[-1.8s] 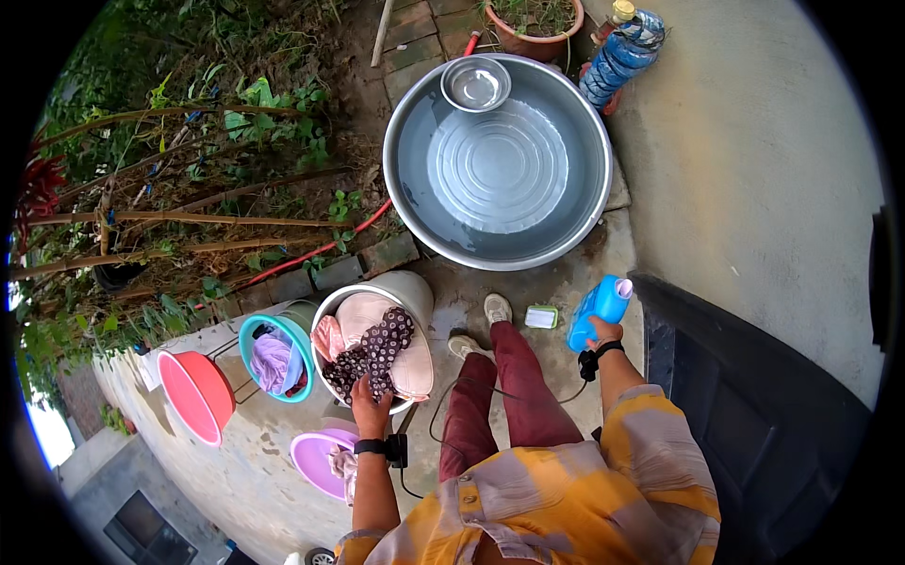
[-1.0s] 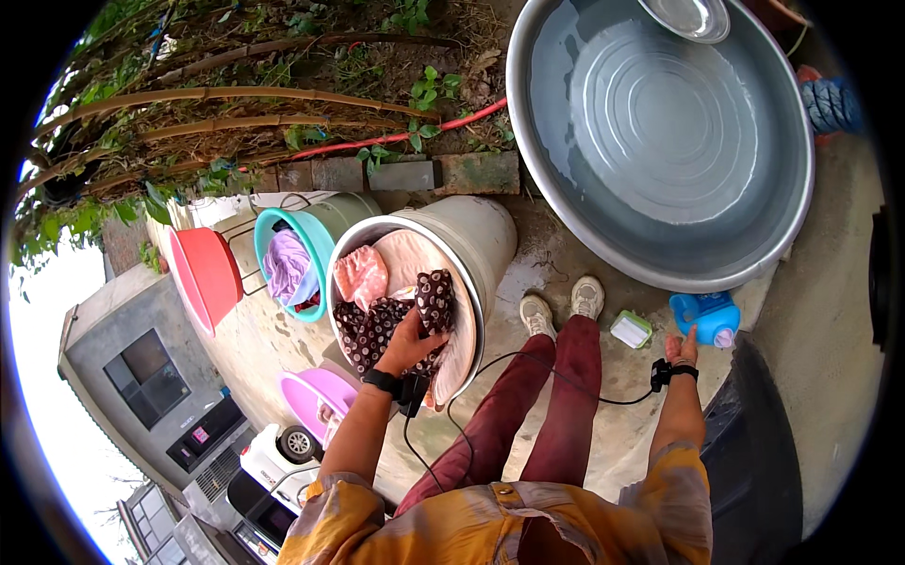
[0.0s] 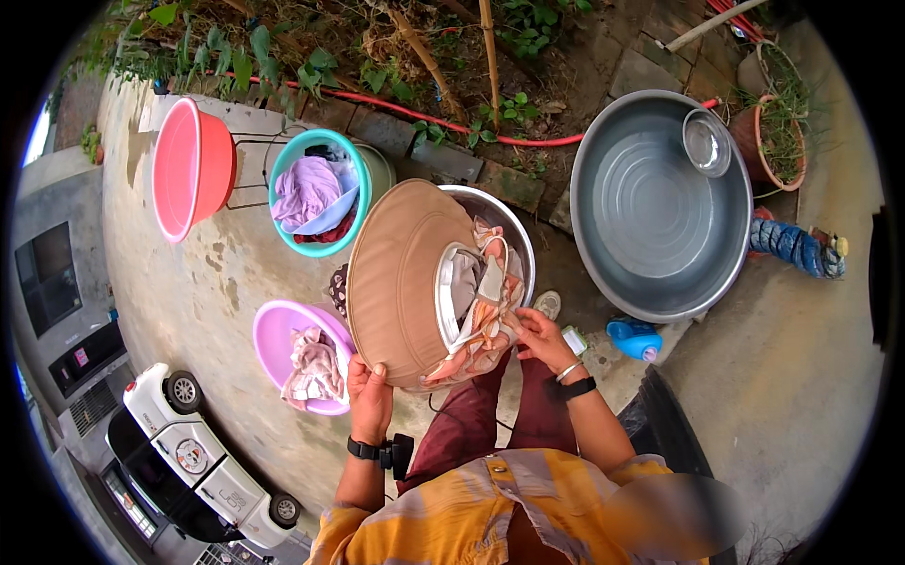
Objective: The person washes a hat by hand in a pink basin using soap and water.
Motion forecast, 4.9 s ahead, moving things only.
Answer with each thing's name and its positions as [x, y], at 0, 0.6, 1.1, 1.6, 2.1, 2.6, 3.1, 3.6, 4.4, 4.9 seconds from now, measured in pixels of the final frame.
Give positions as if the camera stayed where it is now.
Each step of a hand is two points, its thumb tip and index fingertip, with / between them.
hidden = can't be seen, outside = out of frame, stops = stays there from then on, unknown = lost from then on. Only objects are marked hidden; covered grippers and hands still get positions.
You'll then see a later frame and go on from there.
peach wide-brimmed sun hat: [431, 287] [492, 293] [454, 404] [283, 388] [305, 360] stops
small steel bowl: [706, 143] [706, 143] [706, 143] [706, 143] [706, 143] [706, 143] [704, 129] [692, 166] [664, 199] [640, 248]
left hand: [385, 368]/[381, 360] [435, 363]/[411, 332] [329, 460]/[321, 435] [288, 457]/[291, 444] [310, 429]/[313, 428] [414, 353]/[392, 334] [508, 306]/[487, 287] [525, 290]/[501, 274] [499, 325]/[481, 309] [398, 394]/[373, 388]
right hand: [518, 328]/[516, 318] [514, 412]/[511, 371] [446, 511]/[465, 443] [318, 445]/[313, 437] [469, 367]/[470, 359] [643, 251]/[641, 255] [705, 148]/[700, 156] [696, 189]/[696, 188] [661, 225]/[659, 224] [645, 291]/[641, 287]

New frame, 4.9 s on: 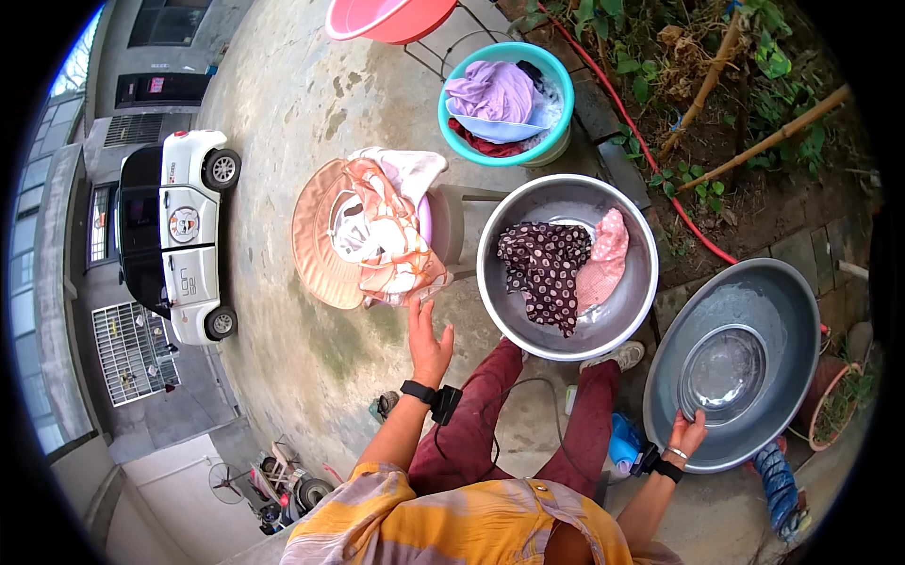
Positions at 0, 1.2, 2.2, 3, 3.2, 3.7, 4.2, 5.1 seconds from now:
peach wide-brimmed sun hat: [365, 232] [340, 233] [350, 229] [365, 222] [365, 222] [365, 222] [345, 235] [341, 235]
small steel bowl: [723, 374] [280, 228] [586, 309] [723, 348] [733, 373] [718, 363] [403, 282] [231, 237]
left hand: [448, 329]/[431, 304] [324, 251]/[318, 235] [358, 244]/[361, 240] [496, 269]/[489, 245] [495, 278]/[493, 262] [442, 286]/[445, 272] [328, 262]/[336, 251] [312, 256]/[322, 251]
right hand: [699, 410]/[698, 404] [323, 257]/[330, 225] [591, 358]/[597, 348] [704, 369]/[703, 369] [701, 385]/[699, 382] [701, 400]/[702, 396] [448, 344]/[464, 321] [273, 250]/[260, 222]

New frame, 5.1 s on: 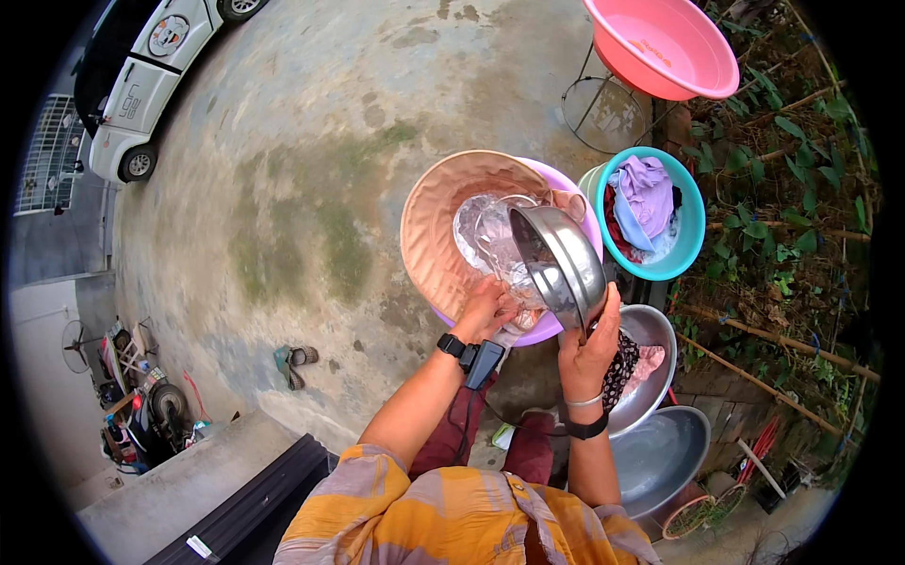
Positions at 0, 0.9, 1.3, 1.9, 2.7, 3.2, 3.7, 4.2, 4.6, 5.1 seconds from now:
peach wide-brimmed sun hat: [478, 237] [517, 241] [517, 241] [517, 241] [490, 240] [472, 227] [479, 208] [509, 223] [526, 238] [541, 251]
small steel bowl: [557, 268] [639, 476] [625, 442] [648, 459] [620, 372] [568, 298] [539, 289] [634, 373] stops
left hand: [502, 284]/[506, 278] [597, 344]/[592, 325] [601, 344]/[596, 326] [590, 350]/[587, 331] [548, 346]/[553, 318] [519, 335]/[518, 317] [549, 326]/[554, 299] [567, 340]/[576, 312] [576, 350]/[585, 325] [571, 351]/[575, 331]
right hand: [579, 320]/[611, 286] [649, 483]/[649, 488] [637, 454]/[635, 457] [646, 471]/[645, 469] [630, 424]/[637, 407] [577, 348]/[598, 325] [628, 330]/[648, 313] [647, 396]/[642, 393] [619, 455]/[619, 449] [555, 483]/[552, 483]

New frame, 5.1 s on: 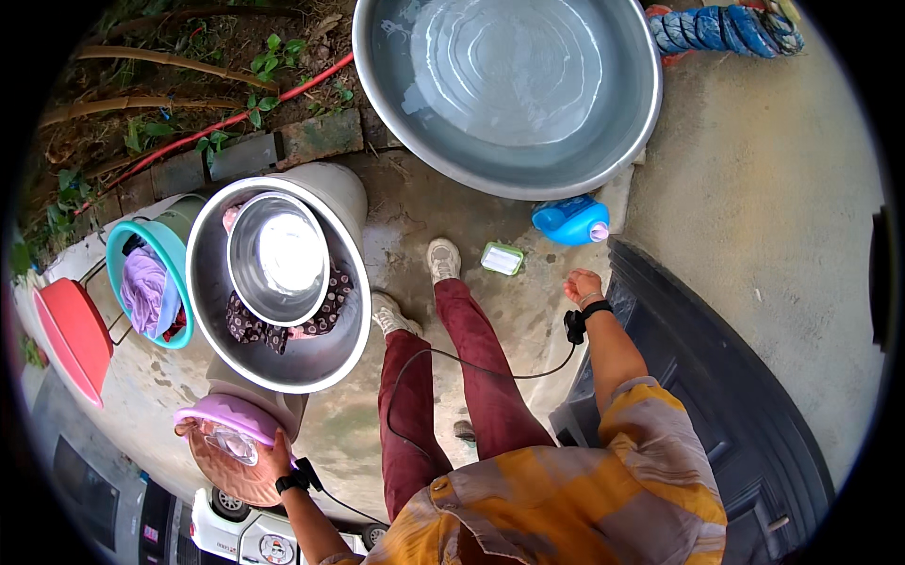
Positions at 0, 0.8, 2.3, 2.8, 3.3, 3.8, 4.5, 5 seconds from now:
blue detergent bottle: [570, 220] [601, 252] outside outside outside outside outside outside
peach wide-brimmed sun hat: [231, 456] [240, 454] [243, 482] [247, 493] [248, 506] [250, 492] stops
left hand: [276, 433]/[260, 425] [275, 440]/[253, 436] [238, 507]/[243, 502] [253, 531]/[250, 522] [257, 539]/[251, 531] [257, 520]/[250, 516] [250, 529]/[243, 517] [247, 522]/[242, 516]
right hand: [568, 271]/[569, 270] [594, 281]/[595, 277] outside outside outside outside outside outside

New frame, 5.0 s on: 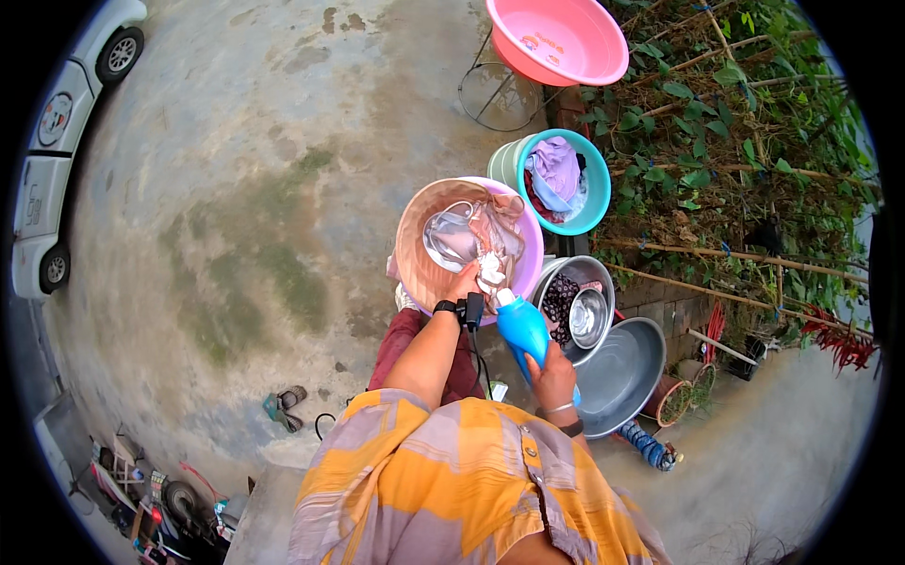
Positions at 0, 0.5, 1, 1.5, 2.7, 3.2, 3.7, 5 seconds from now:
blue detergent bottle: [527, 338] [526, 348] [554, 369] [563, 414] hidden [524, 371] stops
peach wide-brimmed sun hat: [457, 243] [459, 242] [467, 239] [521, 252] [512, 250] [513, 249] [481, 227] [476, 221]
left hand: [477, 261]/[489, 260] [480, 260]/[493, 256] [466, 257]/[472, 259] [510, 256]/[512, 259] [509, 271]/[504, 269] [508, 267]/[510, 264] [493, 261]/[497, 250] [501, 240]/[504, 237]
right hand: [528, 358]/[546, 354] [527, 365]/[544, 358] [567, 399]/[579, 392] [569, 425]/[573, 425] [533, 369]/[529, 365] [563, 358]/[563, 357] [506, 250]/[505, 252] [506, 232]/[500, 223]

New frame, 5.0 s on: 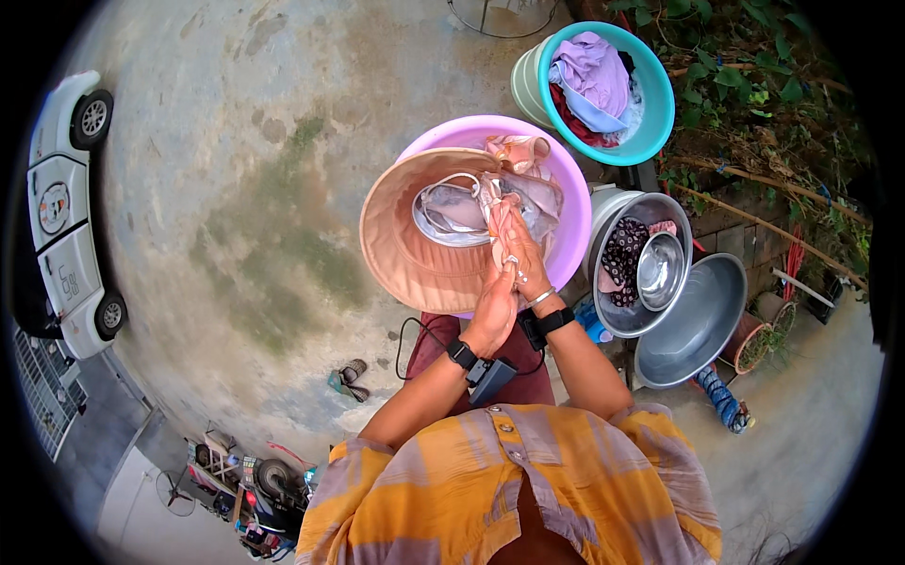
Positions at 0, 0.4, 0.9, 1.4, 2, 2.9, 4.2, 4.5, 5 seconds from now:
peach wide-brimmed sun hat: [455, 223] [450, 210] [446, 212] [456, 222] [467, 218] [533, 254] [539, 263] [499, 217] [476, 206]
left hand: [497, 254]/[508, 236] [489, 249]/[494, 230] [467, 263]/[465, 227] [477, 292]/[485, 254] [483, 236]/[479, 203] [521, 257]/[522, 238] [512, 288]/[493, 274] [529, 233]/[524, 237] [511, 227]/[519, 225]
right hand: [506, 235]/[500, 213] [496, 230]/[496, 218] [515, 269]/[524, 231] [515, 239]/[521, 227] [536, 242]/[543, 231] [642, 308]/[646, 293] [594, 306]/[596, 291] [537, 235]/[536, 231] [531, 223]/[534, 220]

